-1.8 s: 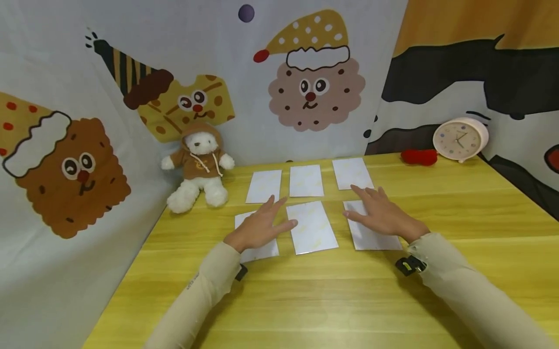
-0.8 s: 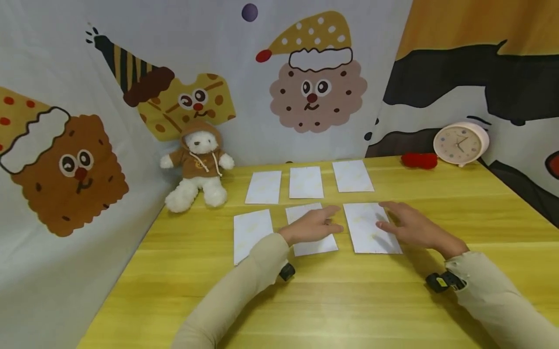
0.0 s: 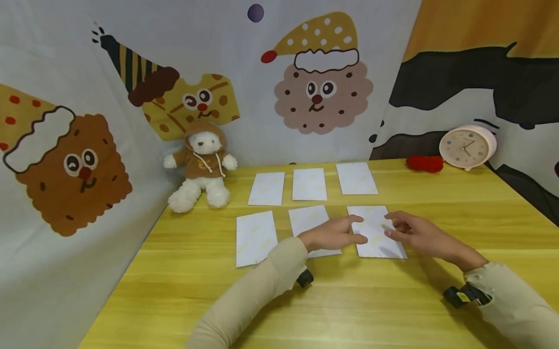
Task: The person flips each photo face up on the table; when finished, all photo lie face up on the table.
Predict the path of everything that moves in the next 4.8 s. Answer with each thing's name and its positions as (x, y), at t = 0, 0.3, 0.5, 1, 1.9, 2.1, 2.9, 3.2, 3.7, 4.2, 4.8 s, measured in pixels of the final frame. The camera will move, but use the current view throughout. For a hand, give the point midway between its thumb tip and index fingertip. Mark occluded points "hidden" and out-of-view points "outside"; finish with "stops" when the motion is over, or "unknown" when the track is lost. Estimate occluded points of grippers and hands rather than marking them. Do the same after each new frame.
sunset field photo: (376, 232) (376, 232) (376, 231) (377, 228) (378, 226) (377, 226) (380, 216) (378, 213) (376, 211) (372, 214) (370, 213)
left hand: (369, 229) (371, 226) (365, 225) (362, 227) (365, 234) (363, 232) (371, 217) (366, 211) (369, 206) (378, 205) (375, 207)
right hand: (387, 227) (386, 228) (385, 232) (384, 233) (386, 233) (388, 233) (395, 219) (397, 219) (383, 219) (376, 216) (375, 205)

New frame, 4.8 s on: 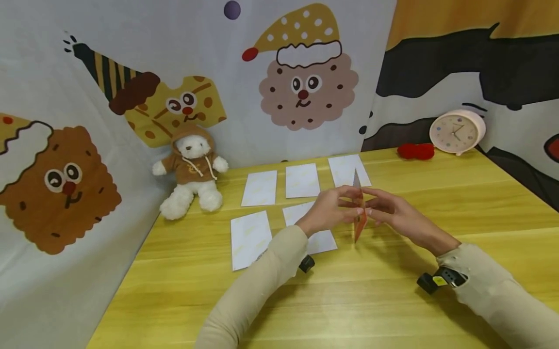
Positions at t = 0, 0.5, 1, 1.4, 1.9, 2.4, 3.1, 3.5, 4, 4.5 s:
sunset field photo: (359, 208) (357, 211) (356, 206) (354, 206) (355, 204) (354, 202) (356, 199) (357, 193) stops
left hand: (365, 201) (363, 198) (360, 194) (360, 197) (363, 198) (366, 199) (357, 200) (344, 194) (340, 191) (337, 191)
right hand: (365, 199) (361, 200) (361, 196) (361, 197) (363, 195) (368, 190) (371, 194) (376, 191) stops

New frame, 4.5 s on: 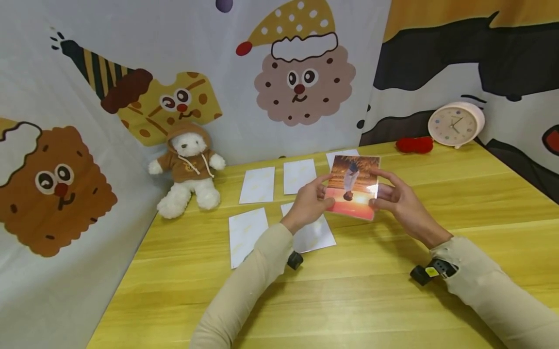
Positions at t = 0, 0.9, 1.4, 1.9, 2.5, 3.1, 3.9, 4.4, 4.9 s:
sunset field photo: (352, 188) (344, 204) (343, 201) (349, 180) (347, 177) (335, 182) (340, 201) (353, 184) (356, 183)
left hand: (335, 187) (328, 189) (324, 188) (321, 184) (326, 173) (320, 171) (331, 181) (332, 179) (340, 185)
right hand: (372, 185) (370, 186) (371, 187) (379, 178) (375, 186) (369, 191) (357, 194) (369, 181) (375, 181)

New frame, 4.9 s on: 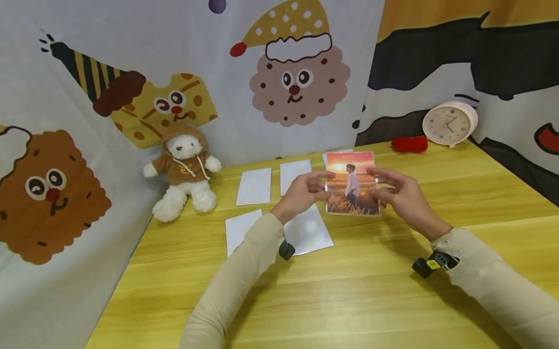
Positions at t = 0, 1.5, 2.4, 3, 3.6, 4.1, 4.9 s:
sunset field photo: (352, 183) (358, 216) stops
motorcycle photo: (338, 151) (338, 151) (338, 151) (337, 160) (329, 158) (317, 155) (328, 152)
left hand: (336, 186) (337, 228) (331, 171) (333, 163) (328, 164) (335, 154) (349, 146)
right hand: (371, 181) (375, 215) (367, 170) (360, 159) (350, 157) (343, 157) (349, 144)

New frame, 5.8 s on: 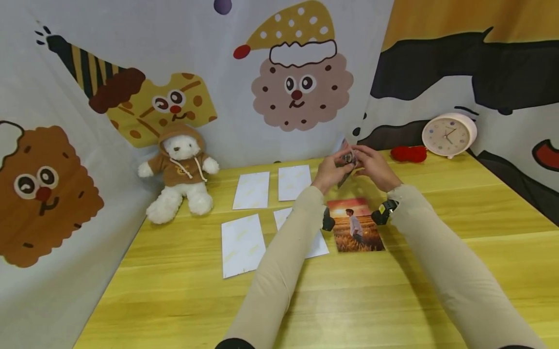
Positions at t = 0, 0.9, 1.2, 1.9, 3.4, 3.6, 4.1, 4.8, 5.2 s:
motorcycle photo: (346, 161) (346, 153) (347, 156) (347, 165) (341, 175) stops
Japanese garden photo: (307, 235) (307, 235) (307, 235) (307, 235) (307, 235) (307, 235) (307, 235) (299, 230) (299, 224)
left hand: (355, 156) (336, 160) (335, 162) (334, 169) (292, 203) (282, 229) (279, 238) (276, 227) (286, 214)
right hand: (356, 148) (365, 151) (366, 155) (362, 166) (346, 179) (333, 196) (320, 222) (308, 225) (295, 221)

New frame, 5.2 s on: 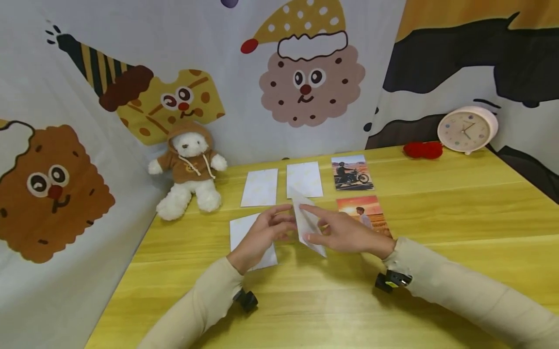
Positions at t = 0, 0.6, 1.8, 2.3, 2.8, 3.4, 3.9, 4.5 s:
Japanese garden photo: (308, 223) (304, 227) (307, 209) (307, 228) (308, 236) stops
left hand: (294, 213) (304, 207) (290, 215) (294, 229) (295, 237) (295, 226) (293, 182) (294, 175)
right hand: (304, 220) (305, 209) (326, 209) (320, 227) (322, 239) (318, 232) (309, 193) (309, 175)

